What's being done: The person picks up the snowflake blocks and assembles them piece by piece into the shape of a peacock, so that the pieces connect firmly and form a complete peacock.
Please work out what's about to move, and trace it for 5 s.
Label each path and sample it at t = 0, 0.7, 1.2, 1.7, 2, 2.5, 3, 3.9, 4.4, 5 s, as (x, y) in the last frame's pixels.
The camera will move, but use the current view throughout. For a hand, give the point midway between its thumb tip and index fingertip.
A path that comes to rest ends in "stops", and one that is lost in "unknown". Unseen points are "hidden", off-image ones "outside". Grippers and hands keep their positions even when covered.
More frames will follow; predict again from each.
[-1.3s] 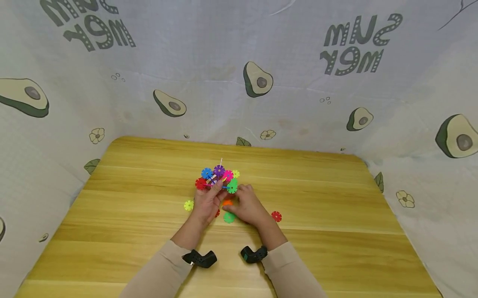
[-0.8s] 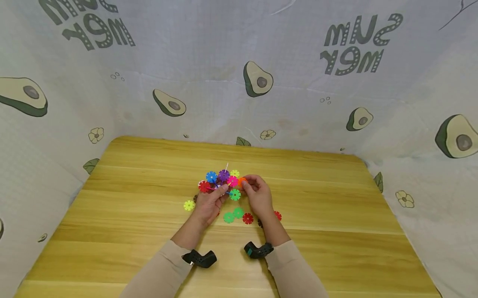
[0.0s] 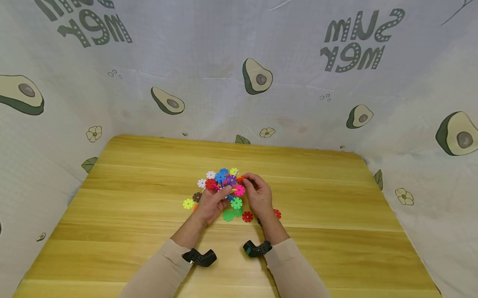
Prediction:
multicolored snowflake block assembly: (226, 187) (225, 189) (225, 190) (226, 190) (219, 182) (214, 177) (219, 186) (226, 190) (225, 190) (217, 181)
green snowflake block: (228, 215) (228, 215) (228, 215) (228, 215) (228, 215) (230, 208) (236, 194) (240, 184) (237, 187) hidden
left hand: (239, 184) (240, 186) (241, 187) (242, 187) (234, 180) (224, 174) (229, 179) (237, 183) (236, 183) (222, 179)
right hand: (251, 178) (252, 180) (252, 181) (252, 180) (245, 185) (235, 209) (241, 196) (251, 183) (247, 186) (248, 202)

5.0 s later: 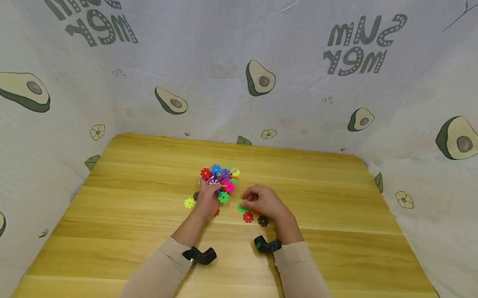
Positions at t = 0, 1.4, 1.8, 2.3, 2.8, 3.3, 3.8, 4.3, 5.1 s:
green snowflake block: (242, 208) (246, 184) (246, 185) hidden hidden hidden hidden hidden hidden
orange snowflake block: (257, 210) (257, 210) (257, 210) (257, 210) (253, 200) (247, 185) (245, 184) (243, 185) hidden
red snowflake block: (248, 217) (248, 217) (248, 217) (248, 217) (248, 217) (248, 217) (248, 217) (248, 217) (248, 201)
left hand: (223, 179) (233, 181) (234, 183) (233, 179) (235, 181) (238, 184) (239, 185) (241, 184) (237, 185)
right hand: (249, 203) (255, 185) (255, 186) (259, 192) (260, 200) (258, 187) (255, 186) (254, 187) (255, 202)

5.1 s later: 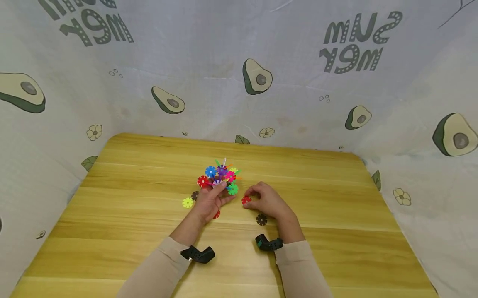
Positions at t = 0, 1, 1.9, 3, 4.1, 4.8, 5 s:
multicolored snowflake block assembly: (219, 178) (226, 184) (226, 184) (217, 176) (223, 182) (227, 192) (227, 193)
red snowflake block: (246, 200) (245, 184) (242, 187) hidden hidden hidden hidden
dark brown snowflake block: (261, 219) (261, 219) (261, 219) (234, 212) (251, 176) (240, 181) (241, 181)
right hand: (253, 200) (257, 184) (254, 189) (246, 209) (261, 175) (252, 181) (251, 181)

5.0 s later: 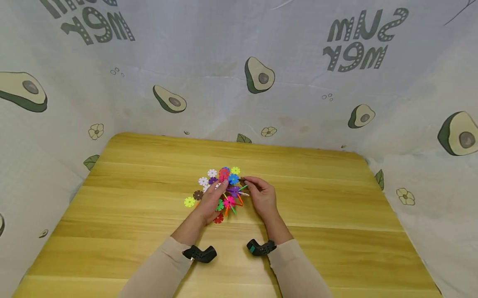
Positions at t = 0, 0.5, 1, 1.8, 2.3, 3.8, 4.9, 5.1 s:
multicolored snowflake block assembly: (229, 192) (230, 193) (230, 196) (221, 187) (226, 196) stops
left hand: (233, 181) (239, 183) (241, 186) (227, 179) (234, 186) stops
right hand: (253, 181) (253, 181) (252, 183) (241, 194) (244, 194) (248, 184) (262, 187) (258, 188)

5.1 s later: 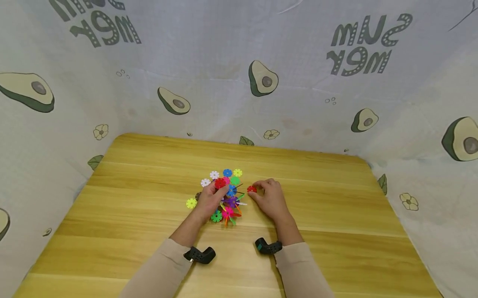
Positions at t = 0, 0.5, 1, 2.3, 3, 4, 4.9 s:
multicolored snowflake block assembly: (228, 200) (229, 208) (227, 208) (205, 174) (208, 175) (210, 169) (214, 172)
red snowflake block: (252, 190) (242, 187) (238, 190) hidden hidden hidden hidden
red snowflake block: hidden hidden hidden (221, 210) (231, 202) (239, 184) (239, 180)
left hand: (235, 191) (241, 197) (238, 197) (207, 166) (209, 169) (217, 176) (226, 177)
right hand: (260, 190) (252, 184) (248, 189) (225, 202) (233, 203) (246, 182) (249, 182)

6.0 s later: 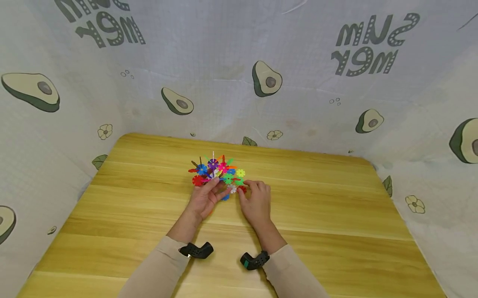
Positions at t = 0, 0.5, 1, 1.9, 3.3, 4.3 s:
multicolored snowflake block assembly: (214, 172) (213, 173) (218, 175) (220, 174) (214, 173) (228, 184)
right hand: (249, 188) (252, 187) (255, 181) (250, 184) (239, 192) (248, 194)

